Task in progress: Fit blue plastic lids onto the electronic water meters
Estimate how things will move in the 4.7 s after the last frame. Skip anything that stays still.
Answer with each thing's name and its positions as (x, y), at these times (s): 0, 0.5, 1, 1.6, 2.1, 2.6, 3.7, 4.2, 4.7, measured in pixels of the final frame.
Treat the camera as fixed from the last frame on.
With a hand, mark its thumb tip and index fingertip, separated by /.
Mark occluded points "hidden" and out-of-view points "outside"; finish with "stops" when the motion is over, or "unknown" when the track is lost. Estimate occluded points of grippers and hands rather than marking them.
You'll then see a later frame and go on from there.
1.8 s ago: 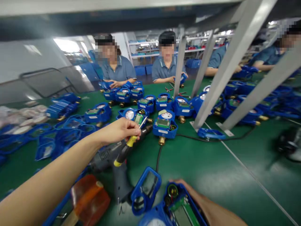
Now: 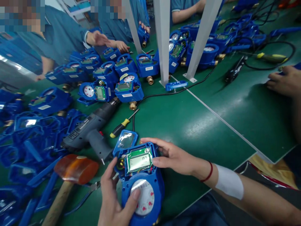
blue electronic water meter: (140, 182) (138, 179) (144, 181) (144, 188) (144, 186) (145, 181) hidden hidden (136, 163)
blue plastic lid with clear window: hidden hidden hidden hidden hidden hidden (37, 170) (70, 159) (125, 141)
left hand: (134, 182)/(115, 160) (132, 177)/(113, 159) (120, 178)/(125, 158) (155, 161)/(156, 164) (158, 166)/(158, 167) (161, 175)/(164, 173) (47, 171)/(47, 166) unknown
right hand: (152, 166)/(142, 141) (155, 165)/(144, 141) (155, 166)/(145, 142) (147, 195)/(153, 142) unknown

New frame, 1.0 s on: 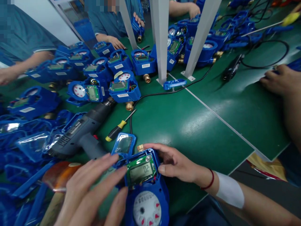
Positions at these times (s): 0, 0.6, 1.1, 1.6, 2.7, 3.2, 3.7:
blue electronic water meter: (145, 187) (145, 194) (145, 193) (146, 186) hidden hidden (136, 170)
blue plastic lid with clear window: hidden hidden hidden hidden (21, 184) (60, 171) (123, 151)
left hand: (119, 190)/(124, 169) (157, 171)/(158, 172) (161, 175)/(160, 174) (165, 186)/(167, 182) (33, 183)/(34, 178) unknown
right hand: (157, 174)/(145, 147) (149, 205)/(153, 145) unknown

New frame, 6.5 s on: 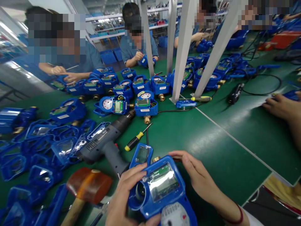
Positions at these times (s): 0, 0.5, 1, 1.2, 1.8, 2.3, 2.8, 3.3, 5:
blue electronic water meter: (170, 202) (170, 204) (171, 198) (169, 201) (168, 216) (178, 192) (174, 191) (176, 192) (175, 197)
blue plastic lid with clear window: (156, 185) (157, 189) (158, 183) (158, 182) (157, 188) outside (170, 222) (173, 221) (177, 220)
left hand: (157, 207)/(145, 176) (155, 205)/(146, 176) (155, 203)/(147, 173) (155, 205)/(149, 173) (153, 213)/(146, 180) outside/(159, 170) (129, 206)/(159, 172) (128, 209)/(162, 175) outside/(180, 183)
right hand: (181, 156)/(169, 157) (180, 156)/(168, 157) (182, 160)/(170, 153) (185, 168)/(175, 154) (171, 196)/(171, 158) outside/(167, 166) outside/(165, 168) outside/(168, 177) outside/(174, 177)

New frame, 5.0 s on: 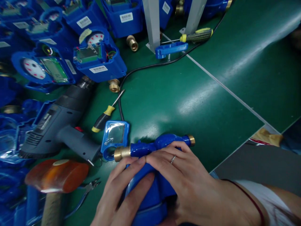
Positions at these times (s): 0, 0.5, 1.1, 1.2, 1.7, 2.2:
blue electronic water meter: (155, 171) (155, 167) (149, 169) (149, 168) (150, 171) (139, 150)
blue plastic lid with clear window: (148, 213) (147, 208) (131, 183) (130, 180) hidden hidden
left hand: (159, 209)/(153, 172) (150, 208)/(144, 176) (151, 171)/(114, 151) (140, 166)/(116, 146) unknown
right hand: (151, 217)/(146, 162) (151, 216)/(143, 158) (147, 182)/(131, 132) (150, 180)/(130, 130) (152, 167)/(148, 127) (160, 143)/(152, 131)

